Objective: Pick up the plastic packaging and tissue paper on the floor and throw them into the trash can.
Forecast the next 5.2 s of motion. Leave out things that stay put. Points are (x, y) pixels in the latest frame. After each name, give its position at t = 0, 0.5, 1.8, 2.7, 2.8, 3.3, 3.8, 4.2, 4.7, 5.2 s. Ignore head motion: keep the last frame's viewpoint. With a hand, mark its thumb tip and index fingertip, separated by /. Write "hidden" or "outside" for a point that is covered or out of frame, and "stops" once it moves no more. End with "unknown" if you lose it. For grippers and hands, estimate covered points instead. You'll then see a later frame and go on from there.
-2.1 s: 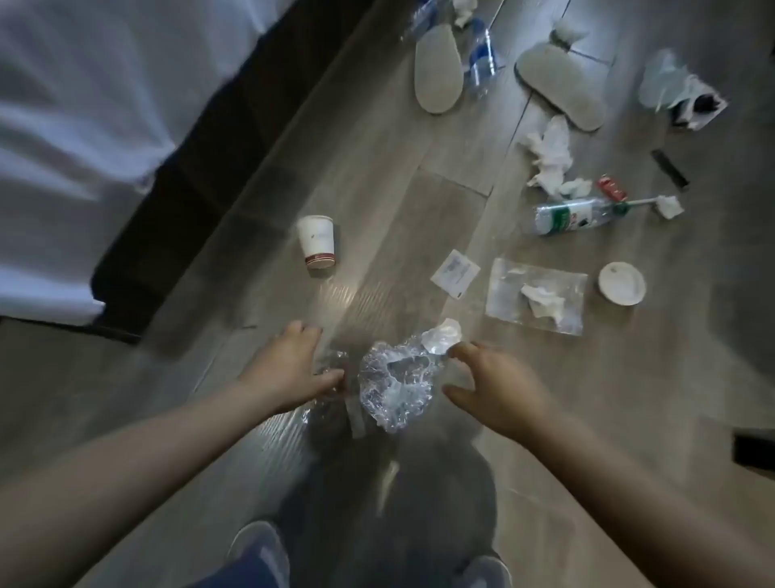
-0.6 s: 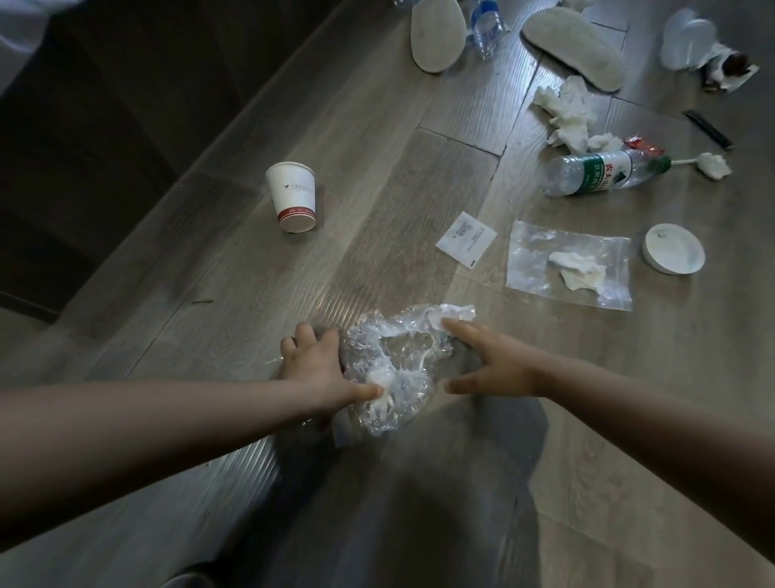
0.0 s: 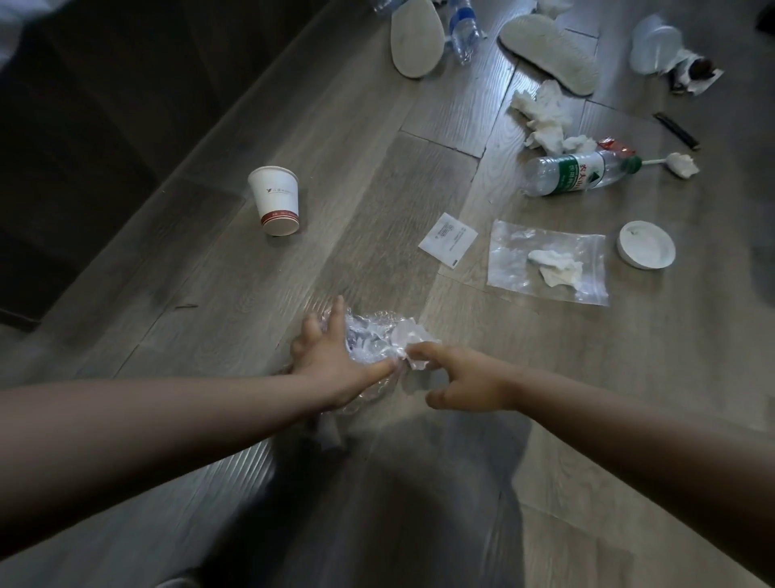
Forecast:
crumpled clear plastic wrap: (375, 346) (385, 337) (362, 367) (316, 341) (291, 349) (332, 315) (319, 314) (223, 348) (214, 369) (271, 337)
small translucent wrapper strip: (329, 430) (329, 430) (329, 430) (329, 430) (329, 430) (329, 430) (329, 430) (329, 430) (314, 430) (393, 304)
left hand: (398, 360)/(339, 294) (419, 335)/(340, 305) (377, 376)/(342, 336) (308, 348)/(320, 313) (282, 355)/(291, 317) (328, 318)/(329, 300) (315, 320)/(320, 304) (224, 353)/(215, 335) (206, 373)/(204, 355) (270, 341)/(264, 320)
right hand: (424, 395)/(405, 341) (483, 348)/(472, 333) (477, 351)/(470, 335) (463, 351)/(456, 333) (451, 358)/(445, 340) (504, 284)/(521, 254) (433, 311)/(437, 268) (330, 417)/(325, 396) (306, 421)/(307, 391) (395, 299)/(400, 294)

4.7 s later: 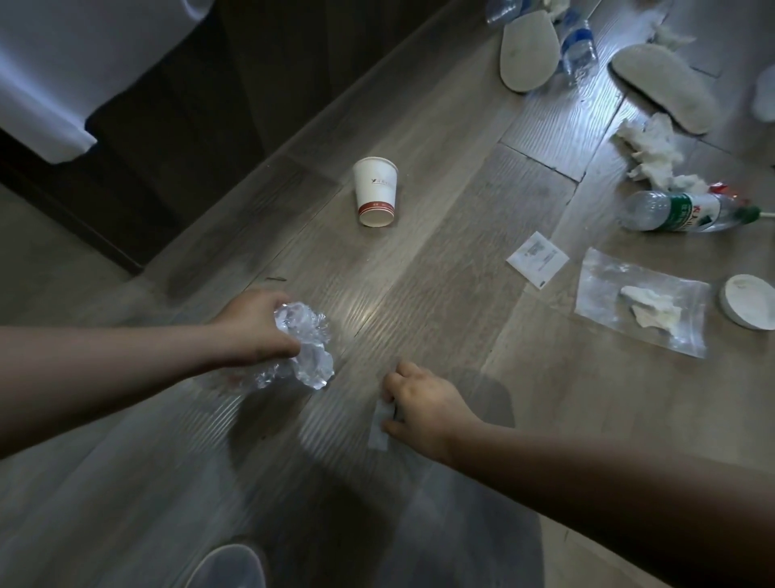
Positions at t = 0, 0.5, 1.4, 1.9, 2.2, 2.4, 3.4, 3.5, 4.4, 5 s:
crumpled clear plastic wrap: (302, 344) (363, 324) (424, 306) (471, 306) (505, 309) (521, 309) (509, 315) (508, 315) hidden hidden
small translucent wrapper strip: (381, 424) (480, 314) (524, 293) (619, 328) (622, 334) (622, 334) hidden hidden hidden hidden
small white square sachet: (538, 259) (538, 259) (530, 259) (619, 309) (628, 314) (628, 314) hidden hidden hidden hidden
clear plastic pouch with white tissue: (642, 302) (642, 302) (642, 302) (642, 302) (642, 302) (642, 302) (616, 300) (617, 299) hidden hidden
left hand: (295, 347)/(295, 329) (360, 328)/(359, 306) (425, 314)/(424, 296) (476, 315)/(470, 295) (504, 316)/(506, 298) (520, 317)/(528, 299) (505, 320)/(513, 303) (503, 320)/(512, 301) unknown
right hand: (380, 414)/(382, 384) (486, 310)/(491, 305) (526, 278)/(541, 252) (625, 304)/(655, 282) (689, 304)/(731, 293) (647, 334)/(704, 268) (607, 312)/(626, 300) (609, 310)/(623, 302) unknown

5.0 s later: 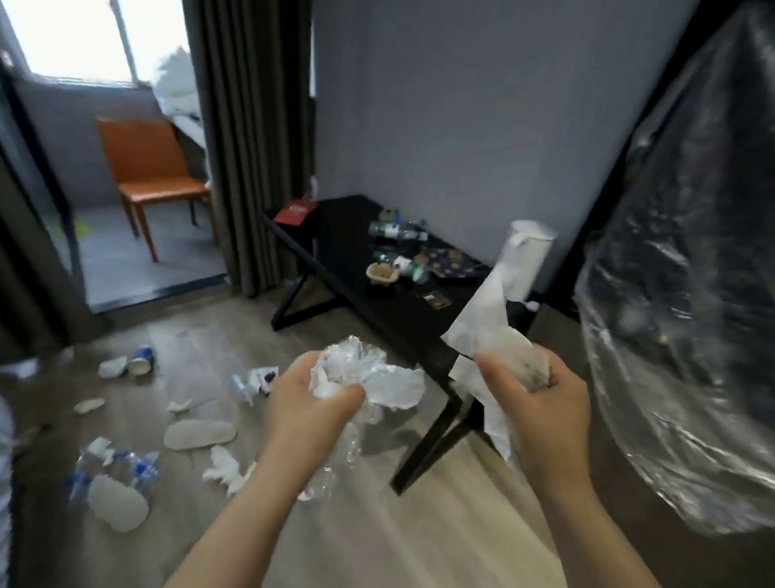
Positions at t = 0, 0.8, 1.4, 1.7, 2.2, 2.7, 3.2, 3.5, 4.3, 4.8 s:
clear plastic pouch with white tissue: (499, 346) hidden hidden hidden hidden hidden hidden hidden outside outside

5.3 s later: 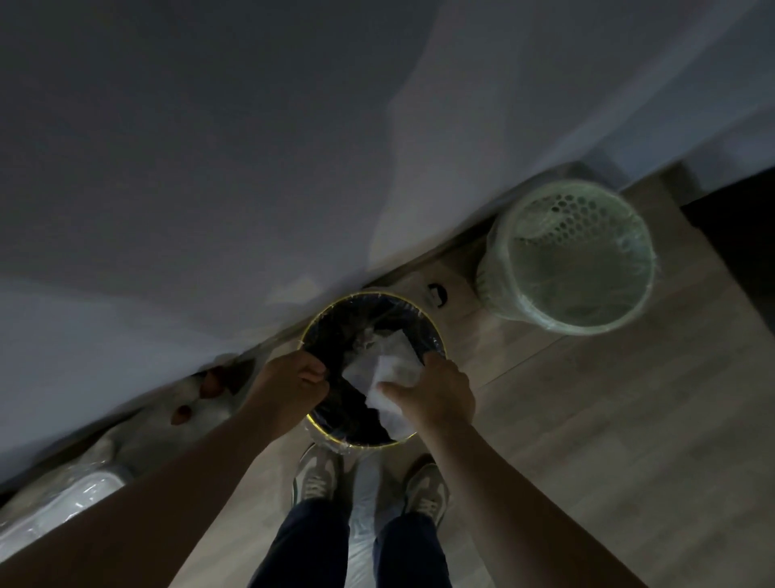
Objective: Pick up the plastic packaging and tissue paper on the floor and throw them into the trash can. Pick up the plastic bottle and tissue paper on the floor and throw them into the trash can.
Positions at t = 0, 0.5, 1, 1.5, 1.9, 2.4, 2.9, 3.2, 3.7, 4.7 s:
clear plastic pouch with white tissue: (386, 373) (365, 365) (365, 365) hidden hidden hidden hidden hidden hidden hidden
left hand: (320, 389)/(324, 378) (312, 389)/(317, 364) outside/(17, 366) unknown
right hand: (382, 379)/(424, 355) (403, 400)/(413, 370) (468, 584)/(469, 431) unknown

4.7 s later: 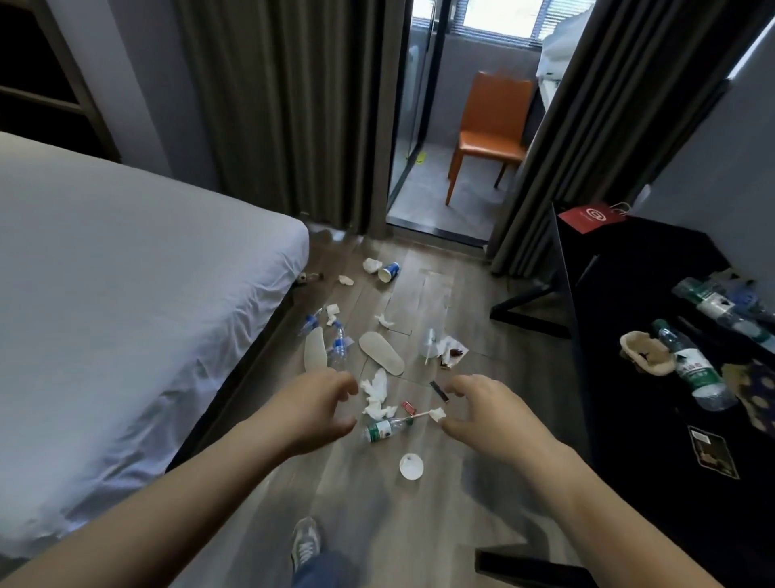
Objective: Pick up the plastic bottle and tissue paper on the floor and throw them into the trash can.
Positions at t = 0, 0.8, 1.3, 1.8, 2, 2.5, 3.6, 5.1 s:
plastic water bottle with green cap and label: (384, 429) (384, 429) (384, 429) (384, 429) (384, 429) (387, 428) (342, 420) (337, 418)
left hand: (363, 414)/(366, 388) (362, 350)/(364, 345) (391, 398)/(388, 392) (384, 415)/(379, 407) (378, 420)/(373, 412) (388, 435)/(384, 421) (349, 427)/(342, 418) (344, 423)/(336, 413)
right hand: (438, 410)/(440, 385) (414, 359)/(419, 349) (425, 395)/(428, 388) (409, 414)/(412, 406) (407, 416)/(409, 409) (413, 424)/(413, 416) (386, 421)/(392, 402) (364, 419)/(374, 389)

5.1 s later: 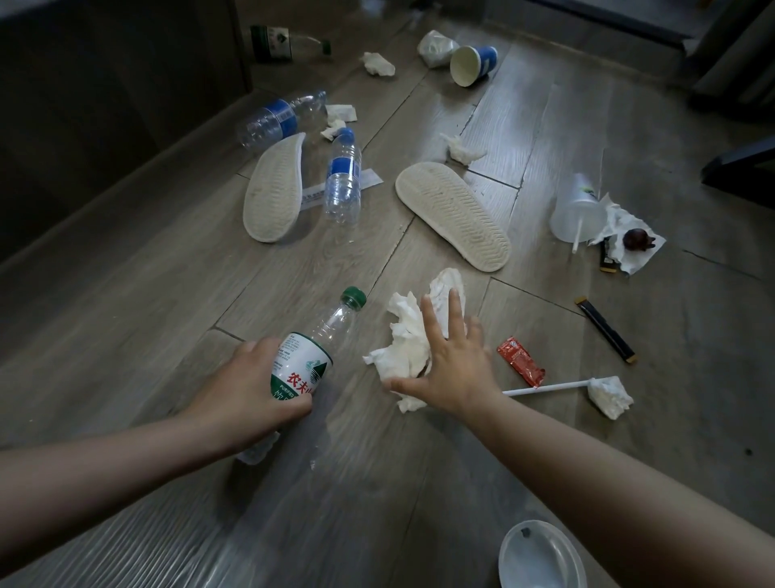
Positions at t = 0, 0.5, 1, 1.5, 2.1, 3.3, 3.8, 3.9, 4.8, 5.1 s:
plastic water bottle with green cap and label: (300, 369) (298, 368) (319, 367) (468, 254) hidden hidden hidden hidden hidden hidden
large crumpled white tissue: (417, 336) (413, 342) (456, 342) (661, 316) hidden hidden hidden hidden hidden hidden
left hand: (313, 394)/(291, 353) (312, 392)/(292, 347) (334, 392)/(312, 356) (522, 265)/(477, 232) unknown
right hand: (385, 382)/(428, 295) (389, 364)/(406, 330) (458, 331)/(457, 353) (717, 268)/(699, 294) unknown

